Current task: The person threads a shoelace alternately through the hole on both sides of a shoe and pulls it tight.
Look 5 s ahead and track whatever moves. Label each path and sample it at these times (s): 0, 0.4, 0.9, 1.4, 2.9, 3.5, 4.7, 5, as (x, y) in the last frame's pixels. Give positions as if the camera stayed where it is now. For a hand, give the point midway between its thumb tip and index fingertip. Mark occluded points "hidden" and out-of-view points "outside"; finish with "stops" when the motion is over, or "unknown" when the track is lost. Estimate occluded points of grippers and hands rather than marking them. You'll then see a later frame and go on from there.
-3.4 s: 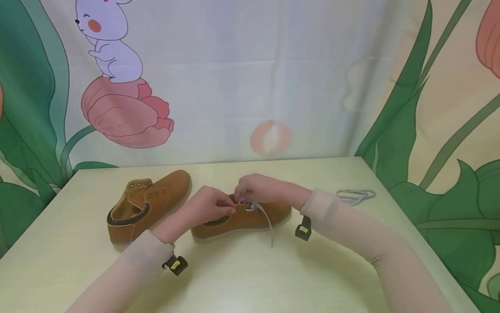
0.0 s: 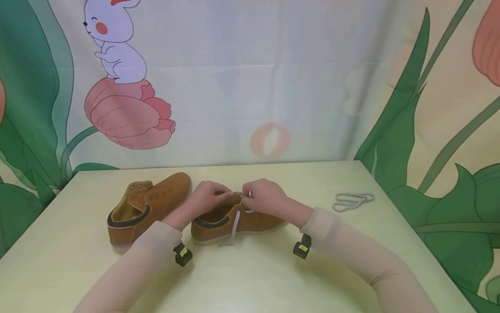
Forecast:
brown leather shoe: (242, 219) (243, 218) (243, 216) (242, 216) (243, 212) (255, 206) (297, 176) (301, 172)
light gray shoelace: (242, 206) (243, 205) (243, 206) (243, 201) (246, 199) (256, 192) (302, 165) (307, 162)
left hand: (230, 192) (230, 191) (231, 190) (229, 194) (201, 215) (217, 207) (264, 174) (269, 170)
right hand: (241, 195) (240, 196) (234, 190) (236, 164) (278, 221) (288, 240) (280, 244) (279, 243)

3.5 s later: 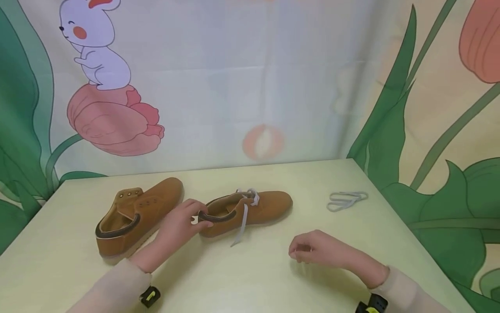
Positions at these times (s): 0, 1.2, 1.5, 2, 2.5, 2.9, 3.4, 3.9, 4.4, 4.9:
brown leather shoe: (247, 213) (290, 179) (294, 175) stops
brown leather shoe: (140, 218) (140, 218) (140, 218) (140, 218) (140, 218) (144, 220) (144, 218) (150, 219) (169, 221) (190, 221)
light gray shoelace: (248, 197) (295, 168) (299, 164) stops
left hand: (209, 213) (257, 177) (262, 173) (264, 171) (209, 189) (157, 198) (146, 208) (154, 210) (171, 215) (189, 217)
right hand: (282, 245) (274, 249) stops

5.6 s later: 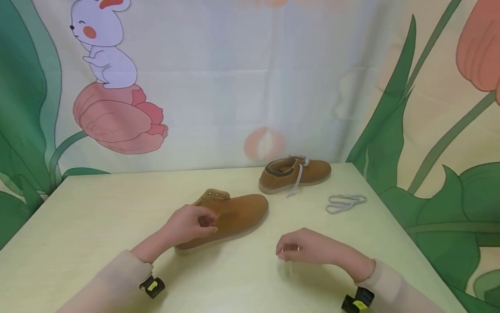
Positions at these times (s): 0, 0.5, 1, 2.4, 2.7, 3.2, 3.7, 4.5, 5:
light gray shoelace: (345, 203) (345, 203) (341, 204) (344, 200) (338, 201) (308, 235) (287, 240) (285, 239) (279, 234)
left hand: (215, 219) (214, 213) (210, 216) (215, 213) (218, 209) (222, 211) (225, 211) stops
right hand: (272, 244) (314, 175) (332, 185) (328, 172) (314, 170) (258, 208) (241, 218) (234, 214) (234, 209)

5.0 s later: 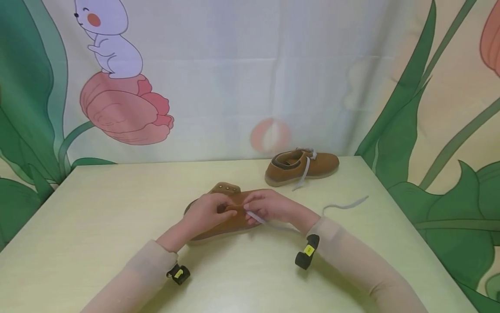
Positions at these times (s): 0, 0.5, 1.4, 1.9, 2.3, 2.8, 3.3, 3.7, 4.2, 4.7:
light gray shoelace: (285, 227) (252, 230) (248, 209) (245, 210) (245, 211) (244, 211) (244, 212) (244, 212) (244, 209) (242, 208)
left hand: (231, 206) (231, 206) (231, 204) (222, 178) (222, 184) stops
right hand: (240, 201) (261, 165) (311, 130) (282, 149) (244, 184) (236, 189) (231, 187) (232, 179) (248, 142) (278, 119)

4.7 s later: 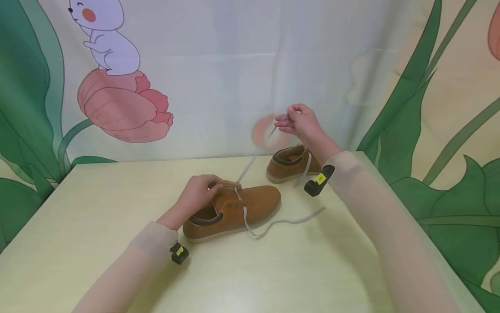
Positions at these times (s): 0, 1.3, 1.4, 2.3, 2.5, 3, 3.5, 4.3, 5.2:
left hand: (220, 182) (221, 180) (220, 179) (226, 199) stops
right hand: (278, 115) (272, 119) (270, 121) (248, 203) (245, 207) (239, 207) (238, 206) (231, 201) (217, 150)

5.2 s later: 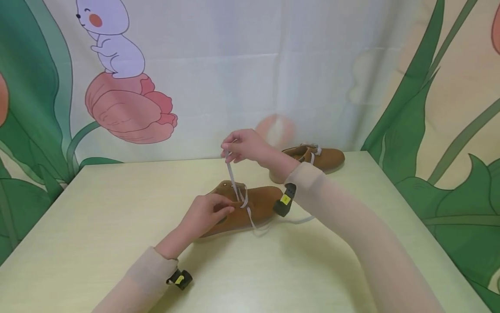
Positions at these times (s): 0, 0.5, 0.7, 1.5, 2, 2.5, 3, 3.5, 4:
left hand: (230, 202) (227, 200) (218, 186) (224, 181) stops
right hand: (220, 151) (207, 162) (261, 173) (308, 203) (288, 174) (244, 162) (234, 174) (232, 176) (230, 184)

